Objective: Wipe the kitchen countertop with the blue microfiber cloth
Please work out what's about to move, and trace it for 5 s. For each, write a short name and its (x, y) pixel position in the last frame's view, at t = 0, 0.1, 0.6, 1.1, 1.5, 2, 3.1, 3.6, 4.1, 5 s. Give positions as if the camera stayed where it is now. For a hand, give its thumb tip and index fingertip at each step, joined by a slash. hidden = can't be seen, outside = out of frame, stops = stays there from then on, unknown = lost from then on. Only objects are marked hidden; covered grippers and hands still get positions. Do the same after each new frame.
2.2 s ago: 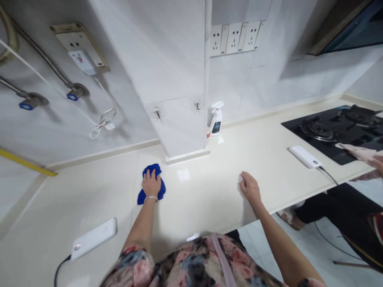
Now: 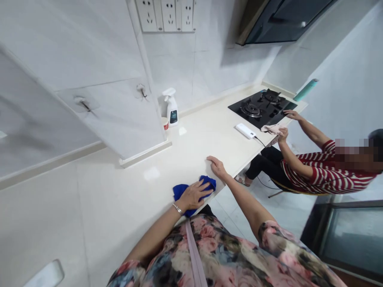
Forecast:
blue microfiber cloth: (194, 194) (196, 195) (168, 206) (115, 210) (157, 181) (195, 184) (184, 149) (194, 174) (196, 175) (215, 136)
left hand: (202, 199)/(212, 191) (206, 202)/(214, 195) (177, 203)/(182, 195) (123, 194)/(116, 189) (165, 175)/(162, 166) (206, 189)/(212, 179) (194, 147)/(195, 142) (206, 175)/(209, 166) (178, 163)/(178, 157) (180, 166)/(179, 157)
right hand: (213, 164)/(207, 159) (214, 167)/(208, 162) (216, 169)/(210, 164) (216, 169)/(210, 164) (215, 170)/(209, 164) (219, 168)/(214, 162) (219, 166)/(217, 157) (220, 163)/(218, 156) (195, 179)/(196, 168) (212, 135)/(216, 132)

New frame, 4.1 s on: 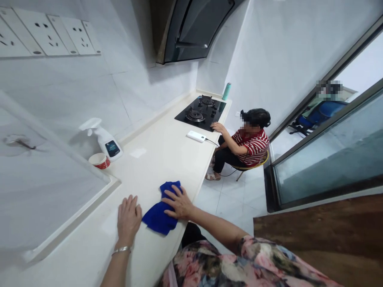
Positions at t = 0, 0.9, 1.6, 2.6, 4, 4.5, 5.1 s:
blue microfiber cloth: (164, 209) (173, 154) (139, 173) (171, 204) (160, 216) (141, 203) (146, 212)
left hand: (138, 205)/(137, 196) (142, 208)/(137, 197) (138, 209)/(133, 197) (163, 214)/(160, 210) (153, 226)/(155, 228) (119, 201)/(120, 195) (136, 247)/(142, 234)
right hand: (165, 214)/(162, 200) (169, 154)/(173, 149) (138, 175)/(137, 168) (177, 190)/(176, 179) (160, 193)/(160, 192) (152, 174)/(156, 172) (172, 220)/(173, 218)

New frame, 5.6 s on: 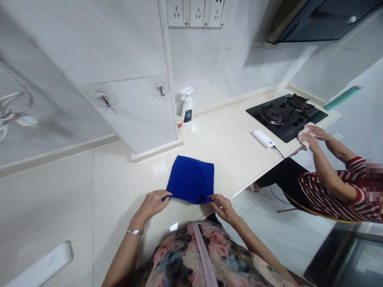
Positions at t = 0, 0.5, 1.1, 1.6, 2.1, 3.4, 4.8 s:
blue microfiber cloth: (191, 179) (194, 171) (193, 171) (233, 164) (228, 155) (229, 157) (203, 133)
left hand: (168, 197)/(173, 194) (174, 160)/(176, 155) (164, 167)/(161, 160) unknown
right hand: (212, 203)/(209, 200) (221, 171)/(220, 170) (191, 178)/(189, 167) (231, 169)/(229, 159) (219, 156)/(222, 147) (215, 163)/(215, 153) (191, 139)/(191, 131)

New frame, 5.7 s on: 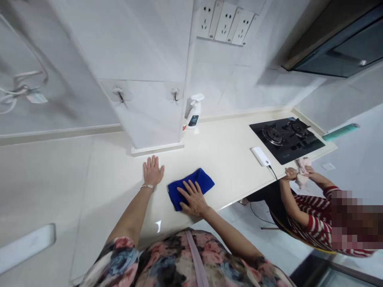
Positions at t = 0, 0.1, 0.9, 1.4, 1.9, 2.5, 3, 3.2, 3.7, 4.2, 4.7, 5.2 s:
blue microfiber cloth: (191, 188) (190, 189) (197, 198) (147, 183) (158, 176) (225, 178) (209, 204) (191, 213) (142, 228) (149, 225) (207, 203) (246, 184)
left hand: (162, 166)/(157, 157) (160, 167)/(157, 159) (129, 177)/(122, 171) (129, 179)/(122, 171) (127, 179)/(122, 172) (129, 177)/(123, 170) (130, 178)/(124, 170) (131, 178)/(124, 170) (132, 179)/(125, 170) (131, 179)/(125, 171) (131, 178)/(124, 169) (132, 176)/(125, 169)
right hand: (180, 202)/(178, 186) (184, 194)/(182, 181) (193, 204)/(192, 190) (148, 193)/(140, 182) (159, 183)/(153, 174) (221, 181)/(224, 172) (205, 207)/(210, 194) (186, 219)/(190, 202) (132, 248)/(133, 222) (147, 243)/(142, 225) (205, 211)/(203, 197) (244, 186)/(244, 177)

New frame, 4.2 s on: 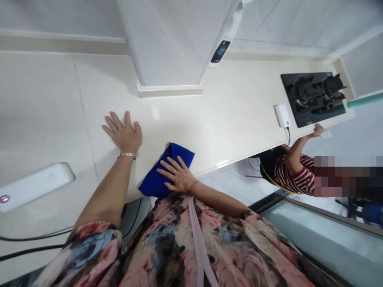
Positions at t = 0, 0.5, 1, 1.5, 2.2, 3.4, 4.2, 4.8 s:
blue microfiber cloth: (167, 170) (222, 155) (259, 141) (263, 136) (186, 147) (115, 120) (85, 75) (87, 74)
right hand: (165, 184)/(158, 170) (217, 162)/(215, 150) (255, 144)/(256, 135) (257, 137)/(264, 131) (178, 154)/(179, 138) (120, 133)/(103, 119) (100, 94)/(94, 76) (179, 157)/(170, 149)

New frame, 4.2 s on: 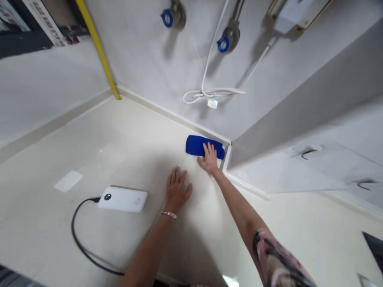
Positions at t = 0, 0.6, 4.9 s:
blue microfiber cloth: (205, 147) (206, 147) (105, 145)
left hand: (190, 184)/(186, 171) (194, 174)/(195, 164) (117, 144)/(96, 143)
right hand: (200, 157)/(205, 146) (226, 251)/(226, 238) (224, 255)/(227, 238)

